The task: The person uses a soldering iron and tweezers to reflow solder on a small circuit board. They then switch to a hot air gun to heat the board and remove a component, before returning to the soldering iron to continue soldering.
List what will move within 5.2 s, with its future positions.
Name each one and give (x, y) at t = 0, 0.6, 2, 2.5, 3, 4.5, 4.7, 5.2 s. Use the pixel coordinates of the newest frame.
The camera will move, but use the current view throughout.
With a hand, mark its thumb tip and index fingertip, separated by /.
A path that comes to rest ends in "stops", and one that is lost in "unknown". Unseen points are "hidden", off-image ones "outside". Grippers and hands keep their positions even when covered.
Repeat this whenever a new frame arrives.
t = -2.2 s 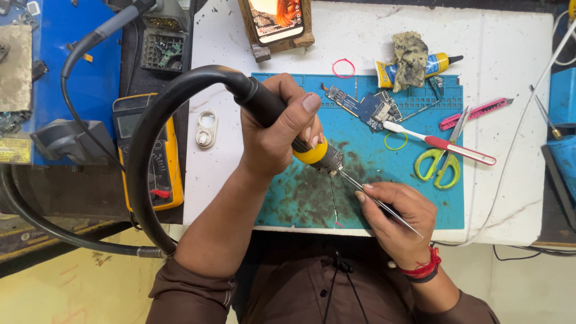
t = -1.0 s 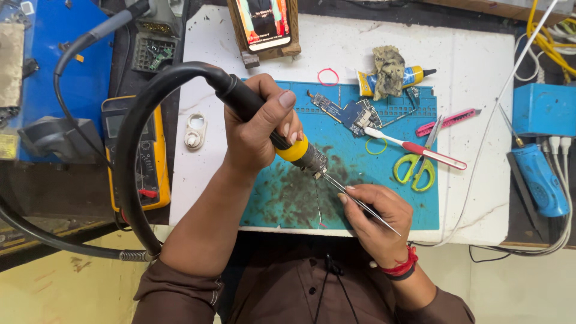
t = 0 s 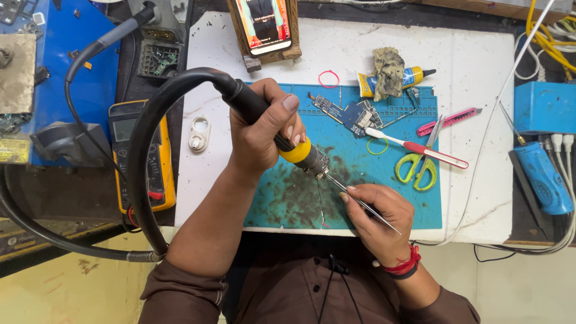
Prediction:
black and yellow hot air gun: (278, 135) (279, 134) (280, 135) (281, 135) (280, 135) (204, 188) (67, 179) (60, 149)
metal tweezers: (363, 203) (363, 203) (364, 202) (364, 203) (365, 204) (373, 210) (373, 213) (362, 215)
left hand: (291, 99)/(278, 116) (294, 99)/(279, 117) (295, 100)/(281, 117) (295, 100)/(281, 118) (292, 99)/(279, 117) (101, 218)/(166, 191) (4, 278)/(65, 205) (26, 205)/(81, 184)
right hand: (346, 198)/(352, 190) (346, 197)/(351, 189) (346, 196)/(353, 187) (347, 197)/(353, 187) (348, 197)/(352, 189) (356, 200)/(364, 193) (355, 203)/(362, 196) (343, 206)/(352, 200)

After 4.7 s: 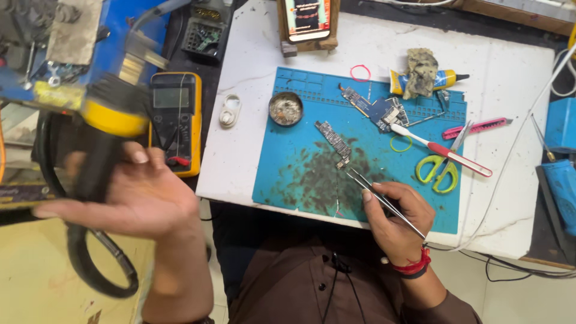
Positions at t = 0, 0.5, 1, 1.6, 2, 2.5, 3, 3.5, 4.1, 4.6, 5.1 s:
black and yellow hot air gun: (110, 131) (100, 108) (105, 116) stops
metal tweezers: (386, 203) (375, 204) (376, 201) (360, 199) (357, 196) (355, 195) (365, 196) (378, 193) (377, 192) stops
small round flux tin: (286, 109) (286, 109) (286, 109) (310, 159) (313, 160) (316, 161) (312, 160) (260, 128) stops
left hand: (46, 212)/(104, 156) (64, 157)/(113, 145) (285, 145)/(254, 112) (318, 179)/(295, 143) (321, 182)/(299, 145) (321, 182)/(303, 146) (321, 179)/(297, 142) (301, 158)/(283, 132) (332, 176)/(327, 167) stops
right hand: (369, 192)/(377, 186) (358, 194)/(367, 188) (362, 193)/(372, 187) (348, 195)/(355, 186) (342, 192)/(347, 183) (341, 191)/(345, 182) (352, 192)/(358, 183) (366, 188)/(372, 178) (361, 186)/(365, 178) stops

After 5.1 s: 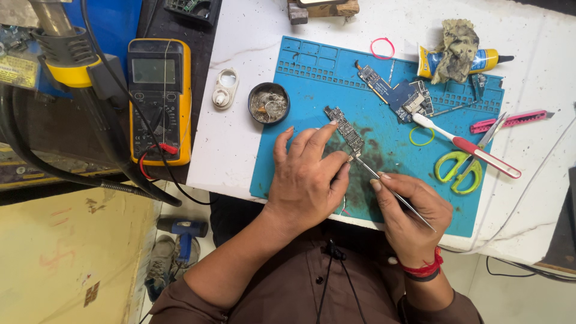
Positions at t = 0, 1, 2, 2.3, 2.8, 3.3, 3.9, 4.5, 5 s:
metal tweezers: (393, 193) (395, 193) (405, 194) (393, 195) (204, 244) (103, 314) (271, 155) (292, 155) (298, 154)
grey and black soldering iron: hidden hidden hidden hidden hidden outside (376, 155) (402, 166) (365, 163)
left hand: (346, 169)/(342, 160) (346, 169)/(342, 159) (342, 167)/(339, 157) (353, 191)/(362, 162) (242, 225)/(236, 214) (137, 297)/(113, 278) (302, 156)/(301, 142) (318, 156)/(318, 148) (322, 154)/(321, 148)
right hand: (378, 184)/(385, 177) (378, 184)/(385, 176) (391, 184)/(400, 175) (382, 192)/(393, 183) (289, 111)/(305, 64) outside (353, 178)/(363, 152) (396, 186)/(409, 157) (352, 181)/(354, 153)

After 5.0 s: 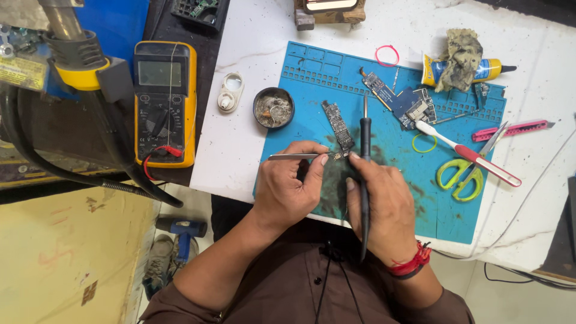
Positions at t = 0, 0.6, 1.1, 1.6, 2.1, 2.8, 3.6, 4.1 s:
grey and black soldering iron: (365, 167) (393, 206) (386, 204) (383, 205) stops
right hand: (351, 184)/(355, 156) (384, 205)/(390, 190) (372, 192)/(378, 183) (366, 191)/(374, 185) (364, 191)/(372, 185) stops

